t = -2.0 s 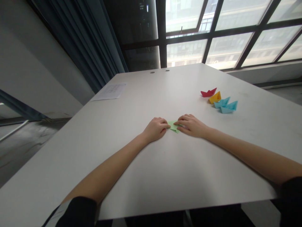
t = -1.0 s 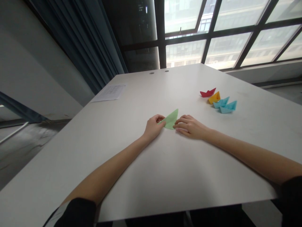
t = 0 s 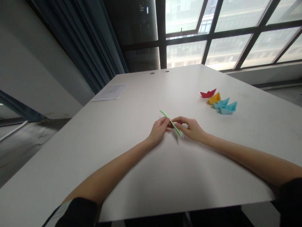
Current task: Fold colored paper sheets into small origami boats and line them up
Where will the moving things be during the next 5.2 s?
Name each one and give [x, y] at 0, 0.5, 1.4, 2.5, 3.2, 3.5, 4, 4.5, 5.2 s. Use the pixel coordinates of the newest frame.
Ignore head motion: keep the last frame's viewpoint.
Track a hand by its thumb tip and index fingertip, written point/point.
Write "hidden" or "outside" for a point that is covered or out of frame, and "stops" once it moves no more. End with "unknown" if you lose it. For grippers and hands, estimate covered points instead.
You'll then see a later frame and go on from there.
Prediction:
green origami paper boat: [171, 122] [172, 124] [172, 125] [171, 127] stops
left hand: [171, 118]/[171, 123] [171, 122]/[170, 125] [171, 123]/[167, 123] [163, 127]/[170, 126] [171, 132]/[172, 123] [169, 130]/[170, 122] [169, 129]/[170, 128] [171, 133]/[171, 130] [166, 124]/[170, 120]
right hand: [176, 125]/[172, 122] [175, 128]/[171, 120] [177, 124]/[172, 121] [179, 129]/[175, 127] [178, 128]/[173, 126] [179, 128]/[175, 126] [180, 127]/[176, 127] [180, 129]/[177, 128] [178, 123]/[174, 119]

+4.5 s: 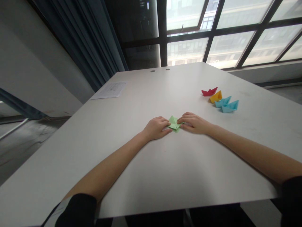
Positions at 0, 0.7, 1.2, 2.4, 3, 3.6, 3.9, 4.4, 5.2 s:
left hand: [172, 130]/[171, 127] [167, 121]/[171, 117] [169, 125]/[174, 126] [163, 126]/[170, 122] [165, 118]/[166, 117] [167, 123]/[167, 122] [167, 123]/[169, 123] [165, 124]/[169, 125] [174, 132]/[173, 132]
right hand: [182, 127]/[178, 125] [179, 120]/[174, 116] [177, 122]/[174, 122] [184, 122]/[178, 122] [184, 120]/[179, 118] [182, 121]/[181, 121] [181, 122]/[178, 122] [181, 128]/[176, 125] [182, 127]/[177, 129]

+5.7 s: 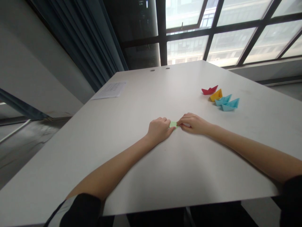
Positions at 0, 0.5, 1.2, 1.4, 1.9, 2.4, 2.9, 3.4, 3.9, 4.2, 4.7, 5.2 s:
green origami paper boat: [173, 124] [172, 124] [174, 116] [173, 117] [173, 120] [174, 120] [175, 121] [174, 123] [173, 122] stops
left hand: [174, 128]/[168, 127] [175, 128]/[165, 124] [171, 122]/[167, 115] [173, 122]/[171, 122] [175, 120]/[172, 121] [175, 121]/[172, 118] [172, 121]/[172, 117] [166, 122]/[173, 122] [173, 127]/[172, 128] [175, 125]/[170, 126] [174, 125]/[170, 121] [171, 122]/[170, 120]
right hand: [182, 126]/[177, 127] [178, 125]/[175, 124] [180, 119]/[180, 119] [179, 120]/[179, 119] [176, 126]/[174, 122] [176, 124]/[175, 118] [178, 121]/[175, 115] [183, 123]/[174, 121] [178, 125]/[175, 125] [176, 125]/[175, 124] [176, 125]/[174, 118] [177, 124]/[176, 117]

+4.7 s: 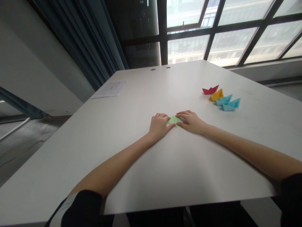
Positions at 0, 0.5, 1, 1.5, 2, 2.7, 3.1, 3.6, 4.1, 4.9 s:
green origami paper boat: [174, 120] [176, 120] [176, 121] [175, 122] [176, 126] [178, 111] [176, 114] [175, 121] [179, 120] [181, 122]
left hand: [175, 124]/[171, 120] [172, 121]/[171, 119] [175, 117]/[175, 117] [174, 117]/[174, 117] [176, 119]/[176, 121] [173, 115]/[172, 111] [176, 118]/[172, 112] [176, 120]/[172, 113] [178, 120]/[176, 121] [179, 121]/[177, 123]
right hand: [177, 124]/[175, 117] [178, 123]/[177, 116] [179, 117]/[178, 117] [179, 118]/[180, 118] [179, 119]/[179, 120] [182, 111]/[183, 112] [180, 114]/[180, 115] [179, 114]/[179, 114] [178, 117]/[178, 116] [180, 114]/[179, 116]

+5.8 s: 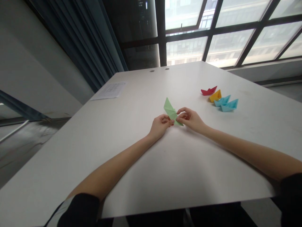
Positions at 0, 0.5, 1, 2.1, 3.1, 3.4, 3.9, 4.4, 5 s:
green origami paper boat: [172, 113] [173, 122] [175, 122] [174, 124] [183, 111] [198, 97] [202, 96] [208, 96] [208, 96]
left hand: [175, 120]/[171, 119] [169, 119]/[168, 119] [171, 124]/[173, 120] [176, 126]/[172, 121] [179, 131]/[168, 114] [178, 130]/[169, 117] [178, 130]/[169, 117] [174, 127]/[169, 115] unknown
right hand: [177, 119]/[178, 114] [183, 121]/[179, 122] [179, 124]/[176, 118] [178, 126]/[177, 125] [185, 110]/[185, 110] [200, 96]/[200, 97] [202, 93]/[205, 95] [186, 113]/[182, 107] [188, 129]/[179, 114]

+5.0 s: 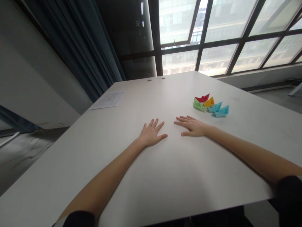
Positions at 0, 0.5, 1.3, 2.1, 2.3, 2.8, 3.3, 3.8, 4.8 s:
green origami paper boat: [200, 106] [200, 106] [200, 106] [200, 106] [200, 106] [200, 106] [200, 106] [196, 105] [170, 123]

